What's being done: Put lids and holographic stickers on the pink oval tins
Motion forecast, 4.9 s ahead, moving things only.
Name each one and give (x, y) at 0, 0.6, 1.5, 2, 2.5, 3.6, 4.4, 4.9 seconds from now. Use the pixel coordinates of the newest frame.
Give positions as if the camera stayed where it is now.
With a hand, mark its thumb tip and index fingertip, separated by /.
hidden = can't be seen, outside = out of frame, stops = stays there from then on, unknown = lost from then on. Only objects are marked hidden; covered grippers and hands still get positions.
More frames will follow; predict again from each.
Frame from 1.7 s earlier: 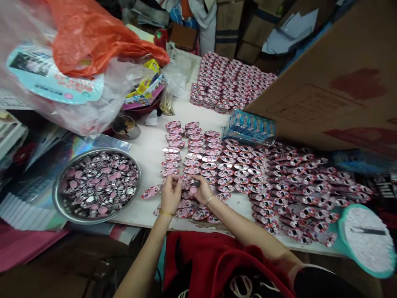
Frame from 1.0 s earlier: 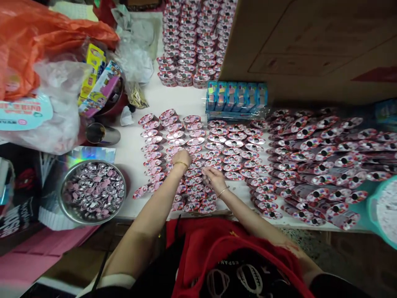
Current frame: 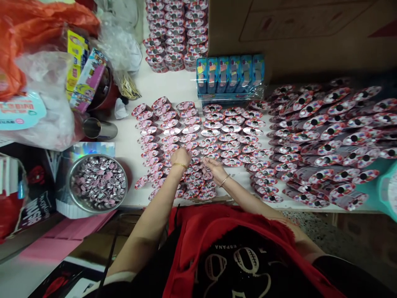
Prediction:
handful of round pink lids: (207, 168) (205, 166) (208, 179) (201, 189) (203, 187) (203, 190) (211, 192) (216, 189)
left hand: (190, 152)/(187, 154) (198, 158)/(196, 158) (191, 160)/(187, 162) (197, 179)/(196, 180) (190, 174)/(191, 174) (196, 181)/(195, 182) (200, 179)/(198, 176) (197, 184)/(194, 187)
right hand: (203, 160)/(202, 161) (201, 157)/(201, 154) (203, 167)/(203, 170) (196, 172)/(196, 177) (199, 170)/(198, 177) (198, 177)/(200, 181) (215, 173)/(206, 179) (214, 177)/(211, 179)

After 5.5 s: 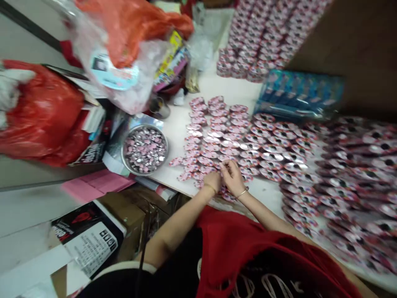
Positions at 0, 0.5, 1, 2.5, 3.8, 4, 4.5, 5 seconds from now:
handful of round pink lids: hidden hidden (149, 145) (262, 215) (259, 215) (258, 210) (257, 205) (255, 205)
left hand: (220, 177)/(218, 178) (173, 195)/(173, 198) (169, 191)/(169, 196) (216, 186)/(212, 186) (248, 204)/(241, 203) (247, 204)/(243, 204) (231, 191)/(227, 194) (244, 194)/(238, 194)
right hand: (221, 163)/(220, 166) (146, 160)/(141, 150) (143, 144)/(143, 145) (256, 208)/(248, 204) (253, 209)/(244, 203) (251, 205)/(245, 202) (255, 202)/(251, 200) (252, 203)/(247, 199)

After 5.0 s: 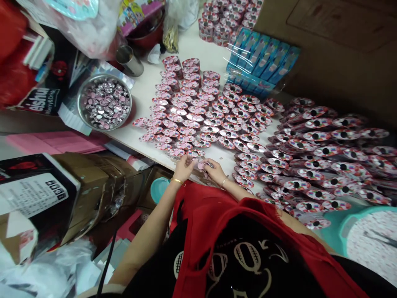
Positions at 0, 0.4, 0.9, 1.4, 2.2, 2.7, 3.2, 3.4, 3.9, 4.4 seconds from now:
handful of round pink lids: (205, 168) (209, 171) (208, 174) (215, 165) (220, 157) (224, 156) (220, 148) (219, 145) (218, 141) hidden
left hand: (198, 160)/(194, 160) (194, 153)/(193, 153) (197, 151)/(192, 152) (201, 144)/(200, 143) (216, 152)/(215, 153) (208, 135)/(202, 136) (218, 148)/(218, 145) (215, 141)/(215, 138) (209, 128)/(204, 119) (208, 127)/(197, 108)
right hand: (202, 165)/(200, 164) (204, 162)/(204, 165) (200, 167)/(204, 171) (209, 158)/(210, 158) (221, 144)/(220, 147) (224, 144)/(222, 148) (224, 134)/(222, 141) (222, 133)/(219, 138) (216, 136)/(213, 131) (211, 136)/(211, 123)

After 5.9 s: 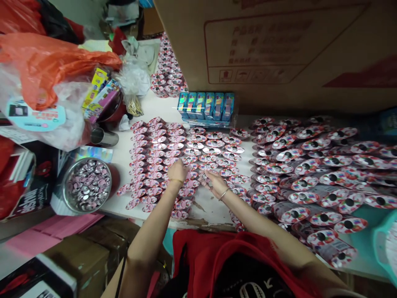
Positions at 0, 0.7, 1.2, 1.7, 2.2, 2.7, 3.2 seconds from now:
handful of round pink lids: (207, 181) (203, 175) hidden hidden hidden (199, 174) (204, 168)
left hand: (190, 166)/(185, 166) (189, 162)/(188, 162) (188, 164)/(191, 163) (188, 165)/(192, 161) (187, 166)/(191, 162) (202, 177)/(200, 174) (194, 155)/(192, 157)
right hand: (204, 169)/(200, 172) (198, 160)/(198, 165) (197, 168)/(190, 160) (196, 165)/(190, 160) (196, 164)/(192, 156) (200, 169)/(195, 163) (201, 161)/(200, 154)

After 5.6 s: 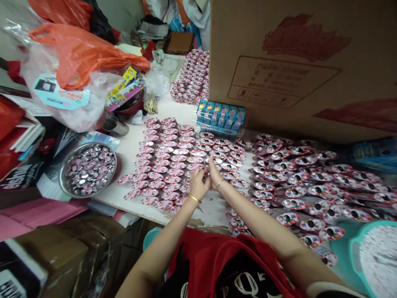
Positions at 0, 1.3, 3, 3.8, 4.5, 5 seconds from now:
handful of round pink lids: hidden hidden (96, 172) (219, 183) (228, 166) (228, 166)
left hand: (208, 176)/(209, 172) (203, 148)/(200, 148) (90, 172)/(92, 173) (212, 172)/(213, 172) (218, 150)/(217, 151) (205, 141)/(201, 141)
right hand: (214, 154)/(200, 163) (206, 153)/(203, 150) (87, 165)/(92, 166) (221, 169)/(216, 175) (226, 156)/(224, 161) (226, 158)/(225, 163)

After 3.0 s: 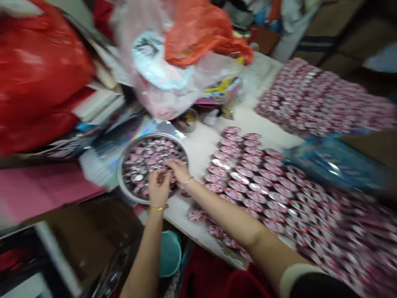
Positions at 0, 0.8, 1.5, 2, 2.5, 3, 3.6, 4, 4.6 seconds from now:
handful of round pink lids: (171, 172) (361, 259) (347, 227) (342, 225) (340, 217) (337, 208) (338, 214) (341, 214) (345, 215)
left hand: (169, 173)/(166, 172) (354, 241)/(345, 236) (339, 203)/(331, 200) (289, 172)/(283, 170) (317, 182)/(302, 182) (323, 188)/(314, 186) (291, 164)/(282, 161) (294, 164)/(281, 153) (335, 195)/(328, 195)
right hand: (165, 161)/(166, 163) (374, 244)/(346, 241) (353, 216)/(335, 215) (343, 214)/(331, 217) unknown

